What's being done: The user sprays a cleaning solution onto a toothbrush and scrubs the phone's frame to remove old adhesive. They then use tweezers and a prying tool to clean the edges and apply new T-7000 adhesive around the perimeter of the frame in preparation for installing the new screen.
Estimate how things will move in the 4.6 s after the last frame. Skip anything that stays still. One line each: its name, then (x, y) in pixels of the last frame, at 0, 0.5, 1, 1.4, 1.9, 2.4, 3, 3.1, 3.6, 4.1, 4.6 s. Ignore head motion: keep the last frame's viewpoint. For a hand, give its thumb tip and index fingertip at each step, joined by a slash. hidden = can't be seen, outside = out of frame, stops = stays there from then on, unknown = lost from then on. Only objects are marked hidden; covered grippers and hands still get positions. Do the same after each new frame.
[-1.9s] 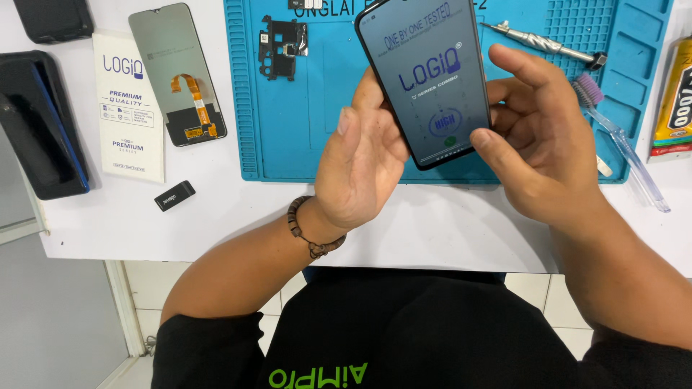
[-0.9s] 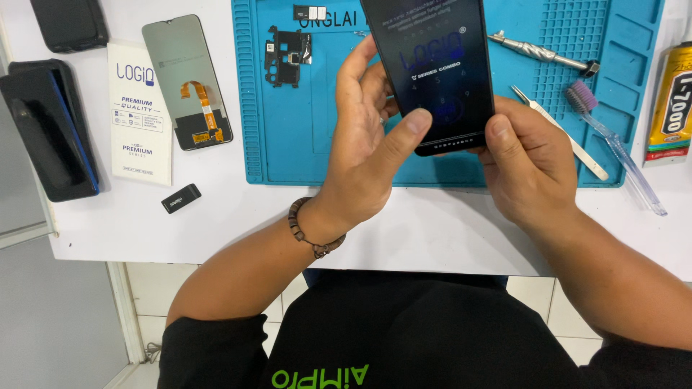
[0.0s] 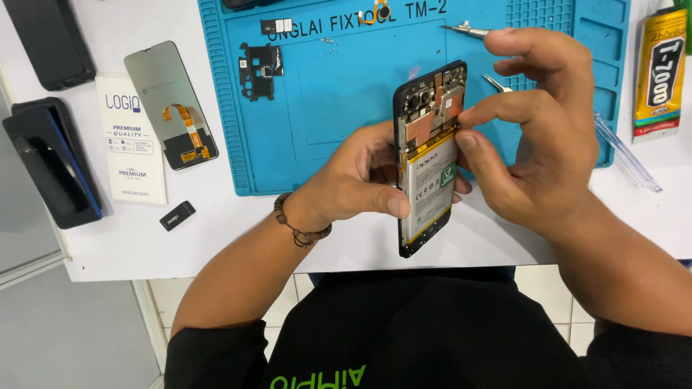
black phone frame: (430, 158) (432, 157) (434, 160) (435, 162) (441, 176) (439, 176) (438, 177) (435, 176) (431, 170) (434, 173) (430, 163)
silver and yellow phone battery: (430, 186) (429, 185) (431, 186) (430, 187) (430, 205) (428, 209) (428, 209) (425, 209) (428, 199) (426, 212) (422, 203)
left hand: (408, 207)/(458, 136) (410, 206)/(456, 142) (419, 206)/(458, 137) (417, 199)/(461, 148) (427, 196)/(458, 174) (424, 196)/(463, 160) (427, 197)/(459, 165) (427, 193)/(456, 171) (428, 183)/(453, 163) (434, 195)/(465, 154) (432, 183)/(459, 143)
right hand: (473, 122)/(472, 116) (469, 122)/(471, 118) (463, 122)/(467, 122) (471, 126)/(481, 120) (455, 285)/(471, 225) (457, 289)/(462, 221) (438, 281)/(465, 218) (434, 279)/(466, 216) (428, 276)/(469, 213) (441, 286)/(467, 215) (434, 276)/(468, 207)

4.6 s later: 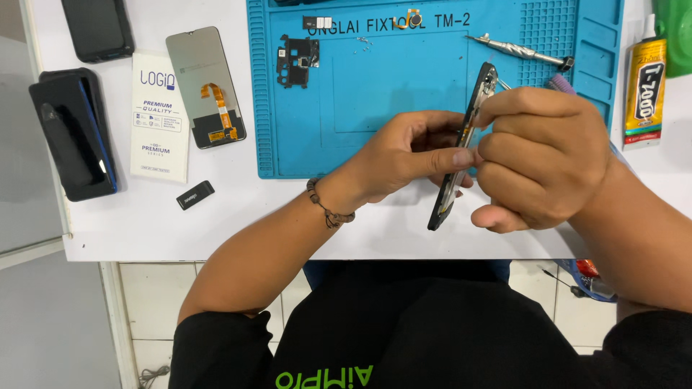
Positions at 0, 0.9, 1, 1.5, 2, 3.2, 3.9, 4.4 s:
black phone frame: (463, 145) (460, 140) (459, 139) (456, 136) (446, 105) (435, 97) (439, 103) (433, 97)
silver and yellow phone battery: (453, 182) hidden hidden hidden (449, 124) (458, 118) (465, 118) (459, 108)
small metal prying pick: (547, 141) (547, 141) (547, 141) (547, 141) (547, 141) (538, 148) (461, 163) (461, 155)
left hand: (469, 157)/(487, 131) (466, 157)/(480, 123) (465, 155)/(479, 120) (464, 151)/(472, 114) (452, 139)/(463, 73) (437, 167)/(462, 53) (448, 188)/(462, 62) (455, 177)/(444, 57)
right hand: (483, 226)/(505, 176) (506, 212)/(500, 166) (500, 212)/(501, 167) (496, 208)/(495, 163) (548, 98)/(560, 80) (525, 154)/(546, 148) (473, 160)/(472, 160) (470, 154)/(477, 157)

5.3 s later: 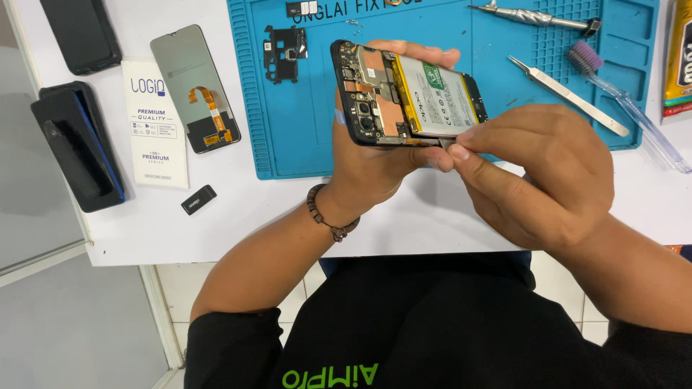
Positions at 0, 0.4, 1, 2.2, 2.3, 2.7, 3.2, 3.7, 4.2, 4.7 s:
black phone frame: (407, 95) (402, 89) (402, 89) (391, 86) (392, 89) (394, 89) (396, 88) (413, 94) (386, 79) (403, 90)
silver and yellow phone battery: (436, 97) (432, 90) (430, 91) (424, 86) (426, 87) (428, 83) (433, 80) (512, 33) hidden hidden
small metal prying pick: (448, 139) hidden hidden hidden hidden hidden hidden (552, 41) (544, 27) (537, 18)
left hand: (445, 164)/(413, 58) (442, 146)/(401, 52) (446, 139)/(397, 52) (445, 126)/(392, 48) (445, 127)/(395, 49) (447, 130)/(399, 50) (451, 131)/(403, 47) (448, 137)/(414, 39) (392, 99)/(395, 15) (387, 128)/(431, 16)
right hand: (460, 152)/(458, 153) (447, 138)/(448, 139) (455, 135)/(461, 132) (465, 110)/(479, 124) (469, 118)/(484, 127) (470, 112)/(487, 121) (476, 111)/(493, 120) (586, 26)/(605, 29) unknown

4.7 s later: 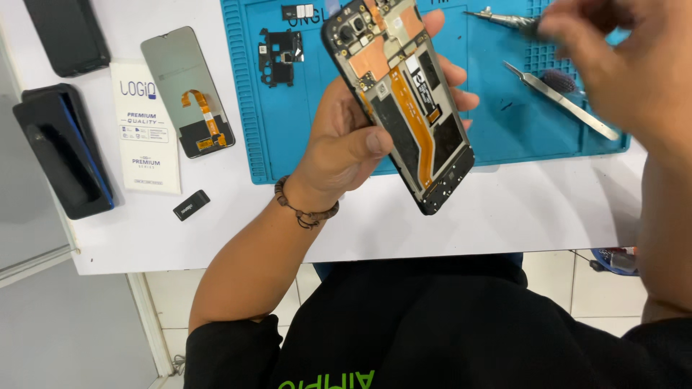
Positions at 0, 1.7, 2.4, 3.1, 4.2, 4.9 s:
black phone frame: (402, 99) (445, 125) (457, 132) (463, 137) (434, 105) (409, 73)
small metal prying pick: (530, 28) (491, 115) stops
left hand: (388, 138)/(428, 25) (436, 176)/(474, 76) (454, 186)/(471, 95) (466, 183)/(473, 102) (434, 142)/(451, 54) (432, 131)/(401, 23)
right hand: (552, 32)/(560, 27) (663, 116)/outside (494, 85)/(539, 88) (493, 85)/(491, 92) (486, 96)/(500, 98) (424, 168)/(434, 89)

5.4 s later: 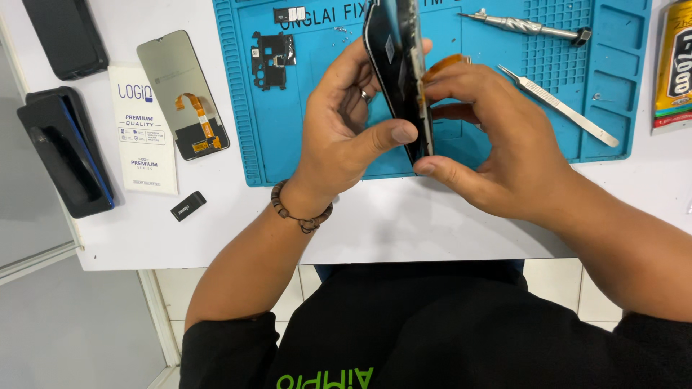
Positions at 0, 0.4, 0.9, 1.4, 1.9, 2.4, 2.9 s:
black phone frame: (417, 76) (470, 52) (536, 28) (510, 25) (406, 143) (406, 145) (409, 149)
replacement screen with Logio film: (385, 70) (390, 71) (370, 72) (336, 71) (294, 92) (325, 103) (353, 100)
left hand: (412, 130)/(397, 34) (401, 117)/(401, 31) (337, 78)/(383, 27) (266, 50)/(344, 7) (223, 55)/(265, 54) (263, 67)/(302, 80) (305, 74)/(316, 98)
right hand: (418, 166)/(424, 98) (451, 142)/(487, 53) (591, 44)/outside (559, 22)/outside (446, 129)/(414, 123) (421, 138)/(417, 112) (408, 150)/(431, 114)

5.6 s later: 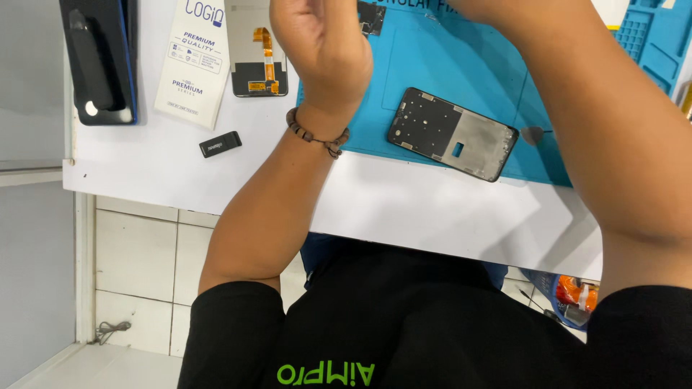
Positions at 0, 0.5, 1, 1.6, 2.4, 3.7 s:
black phone frame: (453, 134) (453, 134) (453, 134) (450, 133) (425, 119) (408, 124)
silver tweezers: (602, 132) (602, 132) (602, 132) (602, 132) (547, 161) (521, 162)

